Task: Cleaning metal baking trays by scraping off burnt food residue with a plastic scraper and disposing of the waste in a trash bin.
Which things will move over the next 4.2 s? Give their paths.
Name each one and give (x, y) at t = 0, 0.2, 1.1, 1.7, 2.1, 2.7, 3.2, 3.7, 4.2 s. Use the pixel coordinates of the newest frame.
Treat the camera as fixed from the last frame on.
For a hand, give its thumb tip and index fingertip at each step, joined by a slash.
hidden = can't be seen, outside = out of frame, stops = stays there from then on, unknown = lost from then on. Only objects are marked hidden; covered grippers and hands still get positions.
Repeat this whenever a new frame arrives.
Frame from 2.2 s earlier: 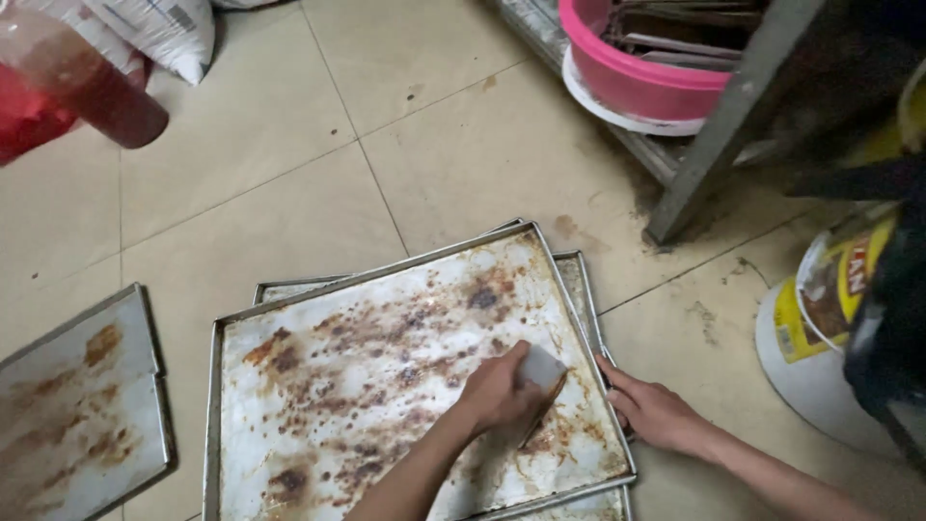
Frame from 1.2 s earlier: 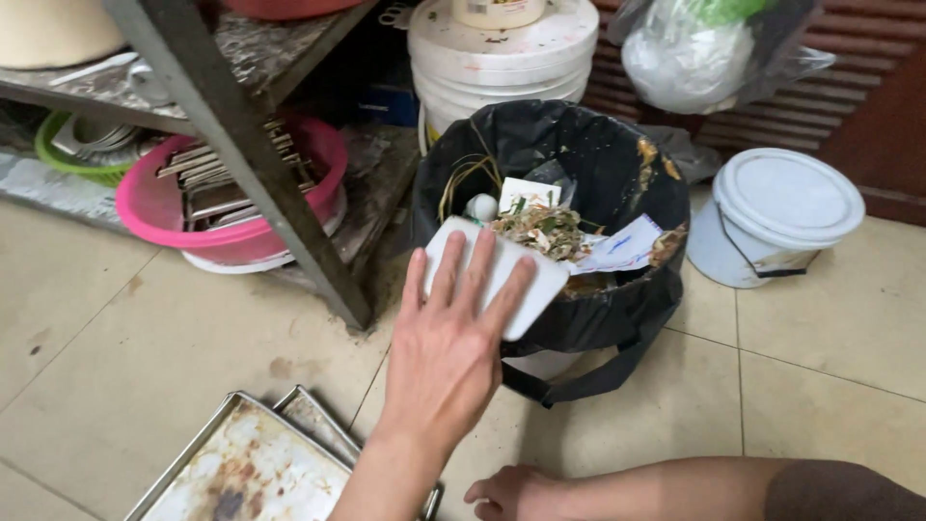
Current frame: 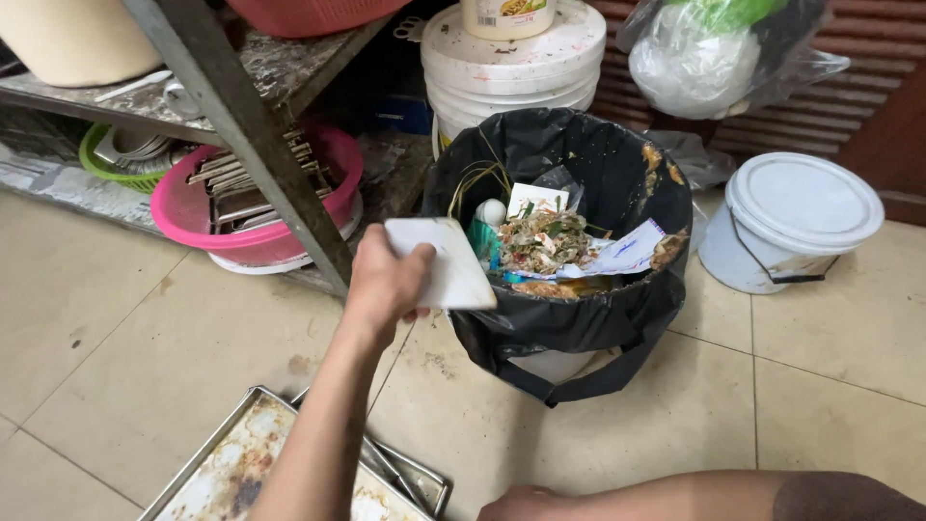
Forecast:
white plastic scraper: (435, 263) (415, 329) outside outside outside outside outside outside outside
metal baking tray with dark burnt spots: (246, 485) (246, 485) outside outside outside outside outside outside outside
left hand: (426, 247)/(407, 247) (407, 308)/(381, 293) outside outside outside outside outside outside outside
right hand: outside outside (446, 481)/(462, 473) (464, 463)/(478, 458) (472, 456)/(482, 451) (473, 457)/(478, 450) (469, 461)/(478, 453) (453, 479)/(466, 473) (435, 495)/(453, 498)

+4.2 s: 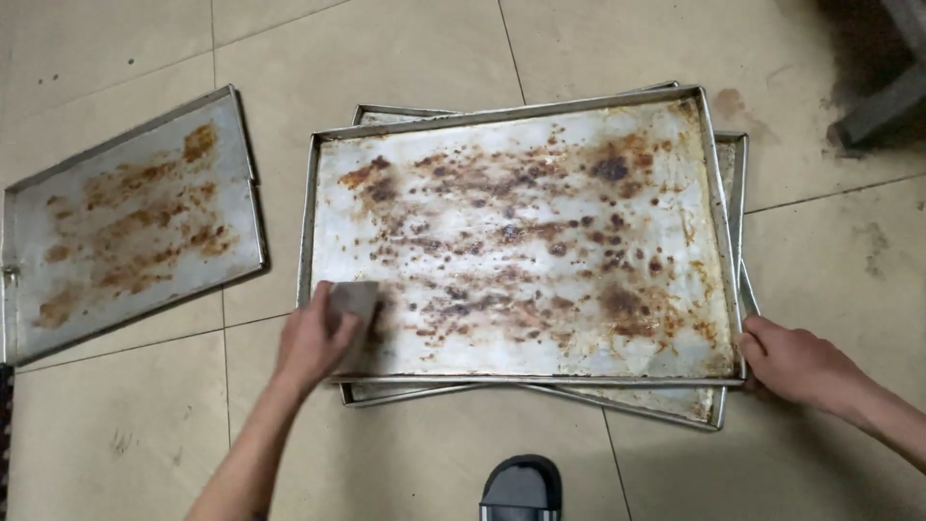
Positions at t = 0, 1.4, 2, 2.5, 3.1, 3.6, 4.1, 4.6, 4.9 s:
white plastic scraper: (352, 321) (497, 272) (637, 252) (480, 295) (672, 308) (684, 304) (601, 272) (665, 258) (452, 242)
metal baking tray with dark burnt spots: (515, 246) (520, 229) (535, 222) (544, 229) (564, 218) (562, 230) (555, 223) (543, 237) (540, 239)
left hand: (355, 316)/(344, 294) (511, 282)/(493, 252) (627, 262)/(633, 238) (488, 295)/(478, 266) (670, 302)/(664, 301) (693, 289)/(651, 258) (604, 273)/(576, 250) (678, 241)/(629, 217) (470, 229)/(436, 216)
right hand: (740, 338)/(743, 354) (737, 338)/(725, 351) (735, 333)/(726, 349) (741, 333)/(729, 351) (734, 338)/(722, 345) (746, 342)/(722, 351) (745, 298)/(720, 279) (763, 306)/(725, 282) (742, 258)/(722, 228)

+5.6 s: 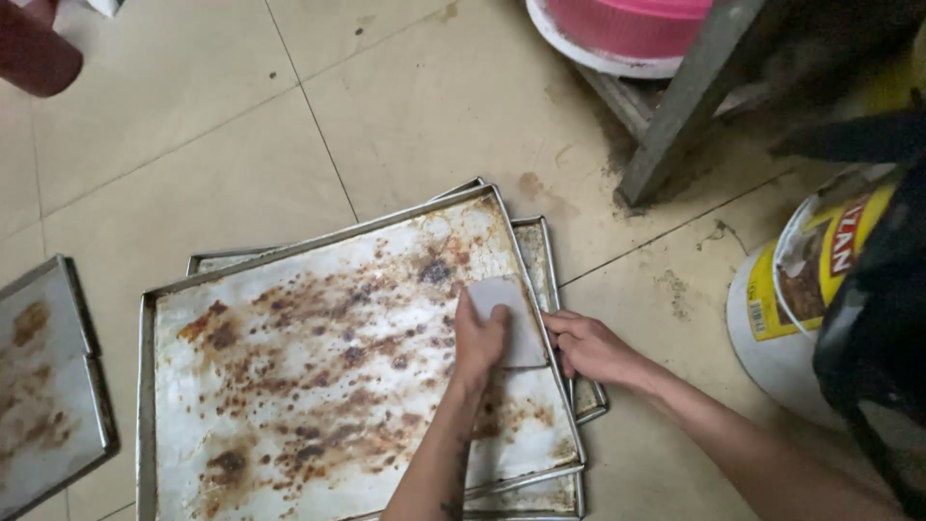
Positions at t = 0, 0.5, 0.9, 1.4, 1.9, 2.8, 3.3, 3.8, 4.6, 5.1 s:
white plastic scraper: (505, 323) (722, 244) outside outside outside (685, 400) (170, 397) (329, 317) (326, 280) (189, 311)
metal baking tray with dark burnt spots: (357, 373) (378, 336) (456, 308) (456, 308) (456, 308) (456, 308) (336, 380) (363, 363) (344, 365) (337, 361)
left hand: (512, 308)/(478, 283) (700, 264)/(670, 198) outside outside outside (590, 409)/(712, 384) (167, 401)/(147, 388) (348, 318)/(331, 299) (327, 281)/(320, 270) (191, 310)/(194, 306)
right hand: (572, 338)/(538, 317) (604, 372)/(573, 351) (612, 406)/(583, 403) outside outside outside (570, 337)/(579, 306) (583, 330)/(586, 302) (566, 340)/(571, 315) (555, 344)/(563, 313)

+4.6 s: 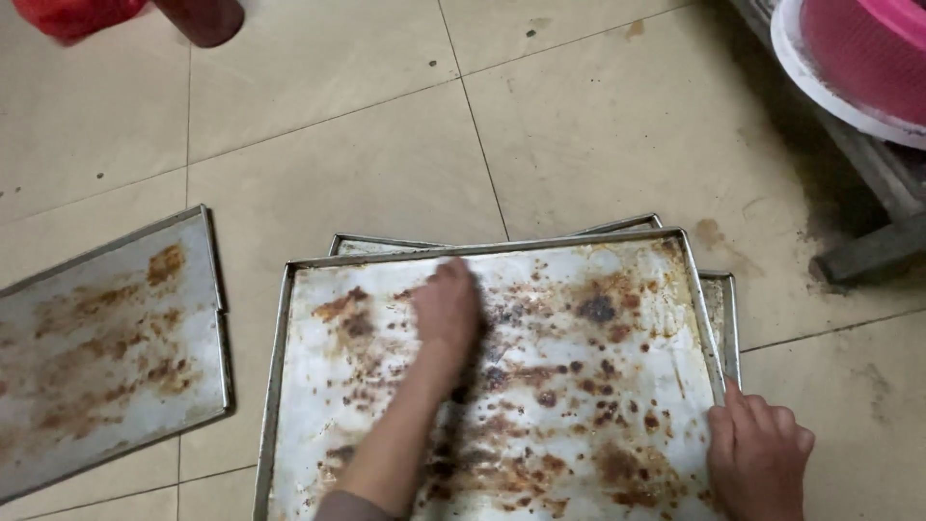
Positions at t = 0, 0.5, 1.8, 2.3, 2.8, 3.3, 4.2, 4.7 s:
white plastic scraper: (457, 287) (326, 292) (626, 265) (682, 358) (646, 328) (499, 319) (547, 310) (647, 291)
metal baking tray with dark burnt spots: (499, 394) (504, 392) (532, 358) (545, 382) (543, 383) (543, 381) (547, 376) (542, 370)
left hand: (459, 289)/(452, 275) (330, 292)/(330, 287) (615, 265)/(619, 265) (704, 384)/(673, 356) (668, 335)/(644, 309) (497, 310)/(481, 293) (543, 297)/(524, 291) (647, 276)/(637, 260)
right hand: (719, 414)/(724, 386) (710, 417)/(719, 383) (691, 420)/(707, 387) (696, 416)/(706, 384) (702, 419)/(711, 386) (711, 415)/(708, 384) (690, 414)/(703, 383) (683, 417)/(700, 386)

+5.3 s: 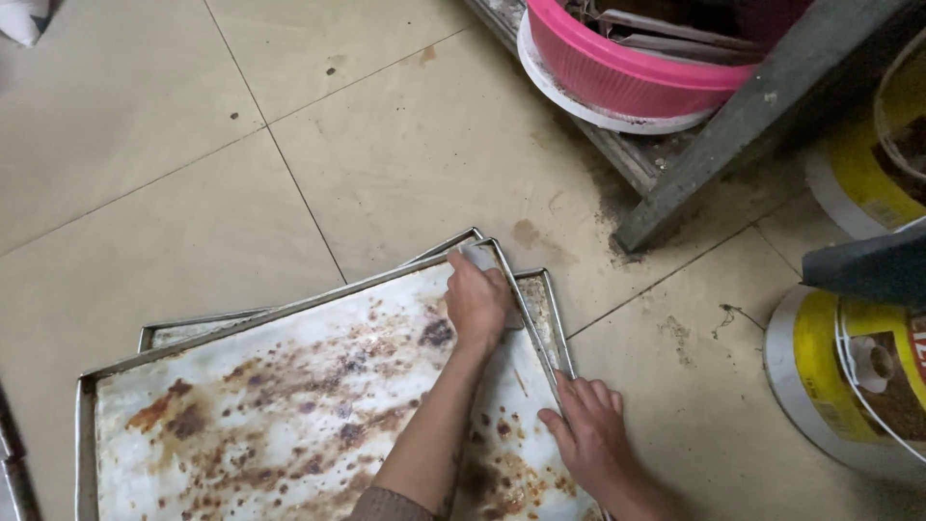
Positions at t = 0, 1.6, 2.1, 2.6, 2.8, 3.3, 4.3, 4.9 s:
white plastic scraper: (491, 281) outside outside outside outside (613, 342) (486, 279) (498, 301)
metal baking tray with dark burnt spots: (336, 420) (755, 416) (755, 416) (755, 416) (755, 416) (755, 416) (348, 448) (355, 428)
left hand: (483, 274)/(467, 263) outside outside outside outside (628, 317)/(605, 304) (474, 274)/(467, 263) (496, 289)/(494, 263)
right hand: (542, 414)/(552, 377) (654, 410)/(629, 385) unknown

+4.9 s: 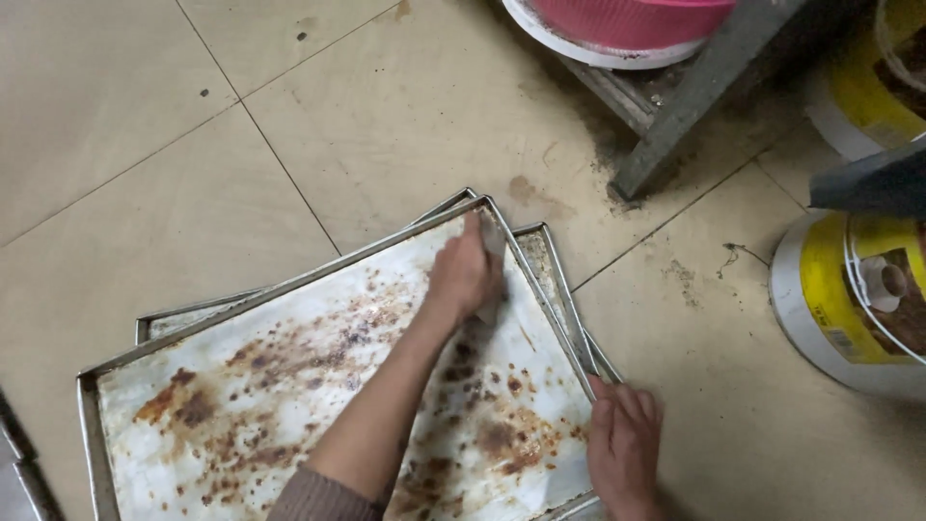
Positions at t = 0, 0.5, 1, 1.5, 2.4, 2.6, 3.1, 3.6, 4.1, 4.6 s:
white plastic scraper: (491, 263) (477, 258) (524, 312) (474, 241) (469, 245) (476, 239) (468, 238) (491, 258) (471, 272) (512, 305)
metal baking tray with dark burnt spots: (343, 394) (344, 415) (328, 401) (316, 415) (311, 430) (306, 414) (309, 415) (299, 426) (302, 479) (315, 456)
left hand: (487, 252)/(483, 225) (471, 243)/(459, 225) (522, 311)/(529, 302) (471, 224)/(460, 208) (459, 227)/(449, 217) (467, 220)/(457, 208) (471, 218)/(469, 201) (475, 237)/(493, 228) (469, 255)/(456, 224) (508, 276)/(512, 277)
right hand: (605, 403)/(590, 375) (612, 399)/(595, 370) (612, 405)/(595, 376) (618, 398)/(598, 370) (620, 400)/(600, 371) (613, 401)/(595, 371) (615, 404)/(598, 374) (608, 406)/(593, 377) (617, 404)/(603, 370) (630, 396)/(600, 370)

